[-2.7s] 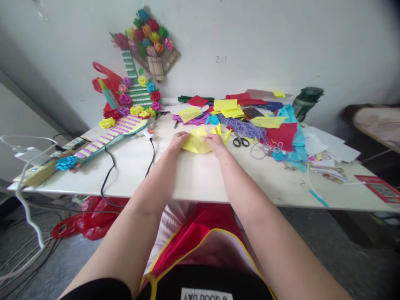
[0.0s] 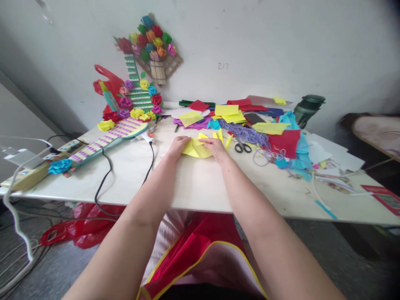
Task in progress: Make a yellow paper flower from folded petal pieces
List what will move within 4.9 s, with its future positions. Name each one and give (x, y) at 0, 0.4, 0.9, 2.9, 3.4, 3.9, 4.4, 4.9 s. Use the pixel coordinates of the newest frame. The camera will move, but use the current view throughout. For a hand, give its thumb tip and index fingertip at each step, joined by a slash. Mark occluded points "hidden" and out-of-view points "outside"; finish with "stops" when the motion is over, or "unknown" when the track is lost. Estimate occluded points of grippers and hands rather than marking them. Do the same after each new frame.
yellow folded paper sheet: (196, 148) (195, 148) (196, 149) (198, 151) (197, 149) (198, 152) (200, 154) (199, 156)
left hand: (192, 139)/(191, 142) (192, 139)/(191, 142) (192, 136)/(192, 141) (197, 140)/(191, 143) (195, 137)/(190, 142) (198, 139)/(192, 143) (200, 141)/(195, 146) (200, 142)/(194, 147)

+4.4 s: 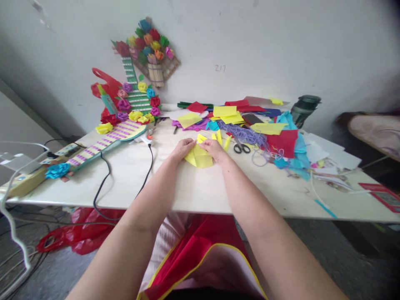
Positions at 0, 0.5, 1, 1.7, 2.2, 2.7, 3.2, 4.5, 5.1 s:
yellow folded paper sheet: (199, 156) (199, 158) (195, 150) (192, 138) (199, 139) (198, 143) (199, 146) (199, 150) (198, 150)
left hand: (199, 142)/(194, 147) (199, 143)/(194, 148) (190, 136)/(186, 142) unknown
right hand: (198, 145)/(200, 148) (198, 146)/(199, 149) (200, 144)/(202, 147) (197, 137)/(198, 144) (202, 140)/(204, 143) (202, 141)/(205, 144) (204, 142)/(205, 143) (207, 143)/(203, 142) (203, 142)/(201, 140)

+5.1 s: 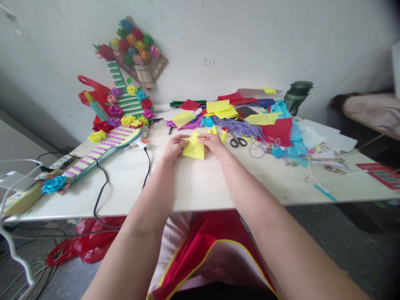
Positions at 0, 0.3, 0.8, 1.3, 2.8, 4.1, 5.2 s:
left hand: (190, 143)/(190, 138) (190, 141)/(189, 139) (189, 138)/(187, 141) (192, 141)/(187, 143) (194, 142)/(189, 146) (193, 140)/(187, 145) (196, 147)/(192, 147)

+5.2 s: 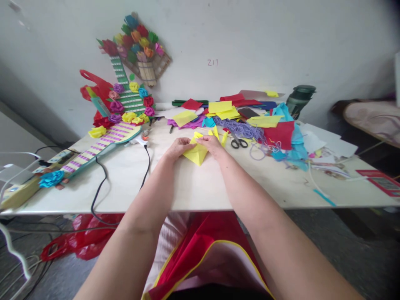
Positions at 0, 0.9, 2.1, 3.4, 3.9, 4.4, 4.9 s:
yellow folded paper sheet: (196, 154) (193, 146) (188, 139) stops
left hand: (196, 147)/(192, 147) (193, 140)/(189, 140) (187, 137)/(186, 135) (190, 139)/(192, 137) (189, 139)/(191, 137) (190, 141)/(191, 138) (191, 142)/(192, 140)
right hand: (195, 140)/(198, 142) (197, 137)/(199, 136) (201, 144)/(193, 133) (190, 145)/(194, 147) stops

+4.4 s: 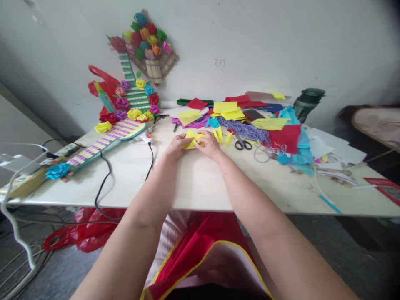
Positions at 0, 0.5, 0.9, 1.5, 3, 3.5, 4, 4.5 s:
right hand: (195, 145)/(197, 147) (195, 144)/(197, 147) (195, 144)/(197, 147) (199, 136)/(199, 137) (195, 140)/(198, 143) (194, 141)/(198, 146) (191, 144)/(196, 148) (192, 143)/(195, 148)

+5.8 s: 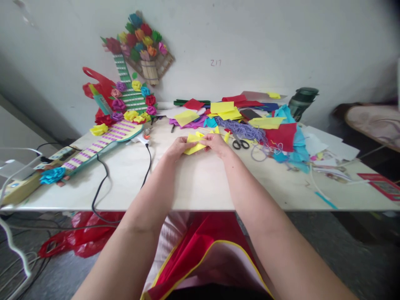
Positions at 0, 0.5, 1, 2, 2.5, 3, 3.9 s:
left hand: (198, 145)/(199, 144) (195, 143)/(194, 142) (197, 145)/(195, 144) (193, 141)/(193, 137) (192, 142)/(193, 139) (192, 143)/(195, 141) (190, 138)/(193, 138)
right hand: (196, 141)/(201, 142) (197, 139)/(202, 140) (197, 141)/(202, 140) (201, 140)/(198, 137) (203, 141)/(198, 139) (204, 133)/(201, 138) (199, 141)/(200, 140)

